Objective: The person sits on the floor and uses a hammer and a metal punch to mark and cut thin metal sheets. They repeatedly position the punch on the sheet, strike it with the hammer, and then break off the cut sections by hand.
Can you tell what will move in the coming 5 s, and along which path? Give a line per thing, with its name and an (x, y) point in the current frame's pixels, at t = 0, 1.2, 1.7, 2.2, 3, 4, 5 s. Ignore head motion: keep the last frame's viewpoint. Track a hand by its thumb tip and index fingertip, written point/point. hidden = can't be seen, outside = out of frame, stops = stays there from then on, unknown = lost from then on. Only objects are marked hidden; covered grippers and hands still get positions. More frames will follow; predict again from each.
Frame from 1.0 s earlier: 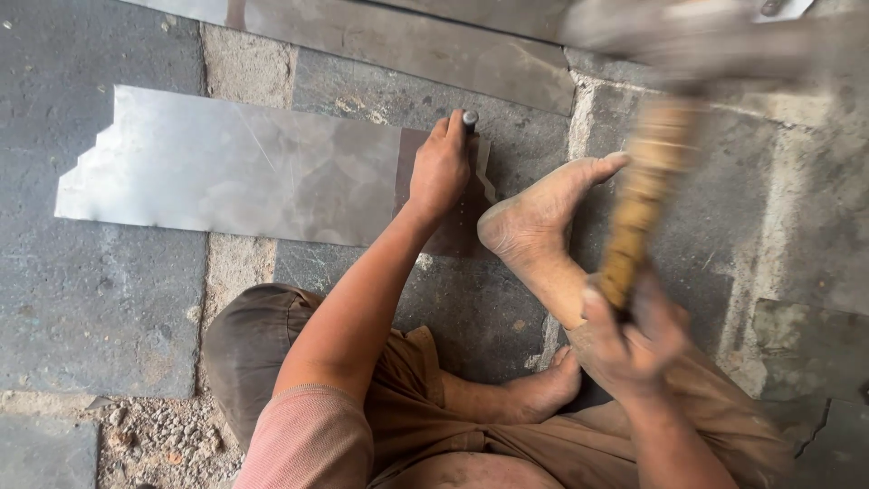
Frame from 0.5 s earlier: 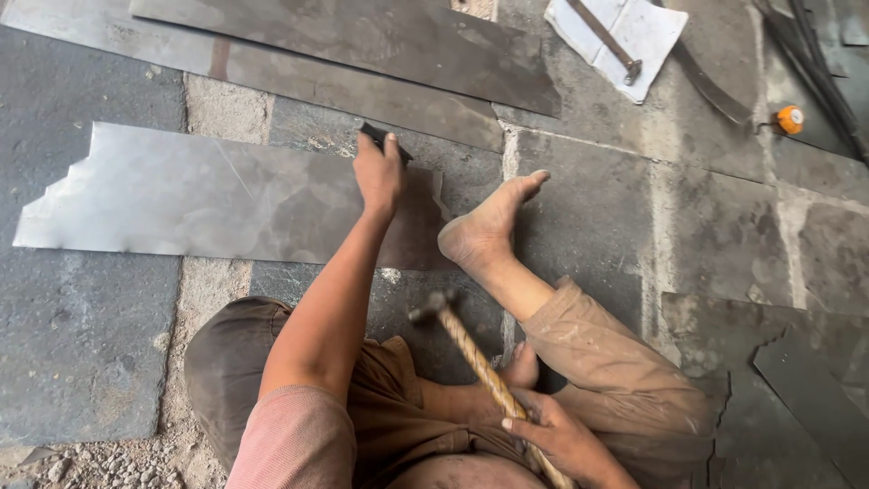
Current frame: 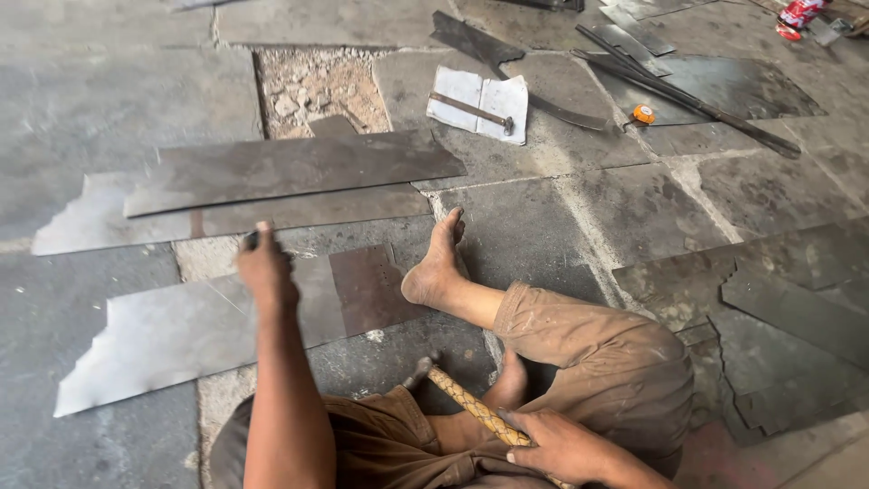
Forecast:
hammer with yellow patterned handle: (475, 407) (430, 454) stops
dark metal punch: (253, 242) hidden hidden hidden hidden hidden outside
long metal sheet with stepped end: (231, 323) (231, 323) (231, 323) (231, 323) (439, 265) (445, 271) (467, 265)
small dark brown template plate: (373, 288) (477, 315) (503, 322) (499, 325) (494, 316) (478, 369) (478, 369)
right hand: (508, 457)/(501, 408) (480, 352)/(491, 329) (505, 346)/(536, 313) (505, 355)/(532, 325) (502, 343)/(508, 307) (485, 341)/(504, 314) (479, 417)/(490, 388)

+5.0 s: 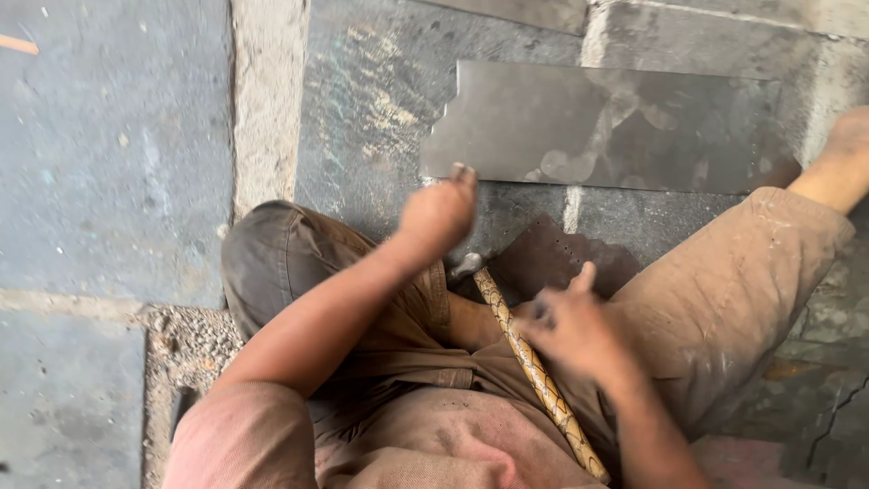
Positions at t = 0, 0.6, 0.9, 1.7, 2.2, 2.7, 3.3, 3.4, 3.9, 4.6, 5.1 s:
hammer with yellow patterned handle: (530, 361) (591, 248) (525, 159) (509, 137) (518, 135) (521, 101) (511, 150) (507, 153) (492, 165) (498, 185) (516, 192)
left hand: (460, 191)/(460, 178) (495, 230)/(491, 210) (499, 236)/(493, 218) (493, 257)/(509, 220) (498, 240)/(503, 214) (499, 237)/(500, 212) (507, 247)/(505, 226) (506, 244)/(504, 220) (502, 250)/(502, 222) (508, 251)/(508, 221) (504, 253)/(501, 224)
right hand: (516, 317)/(547, 292) (574, 281)/(601, 235) (526, 178)/(531, 132) (516, 166)/(516, 113) (527, 162)/(532, 112) (523, 129)/(528, 74) (521, 174)/(520, 126) (519, 178)/(515, 131) (506, 183)/(500, 138) (511, 201)/(489, 161) (530, 210)/(515, 169)

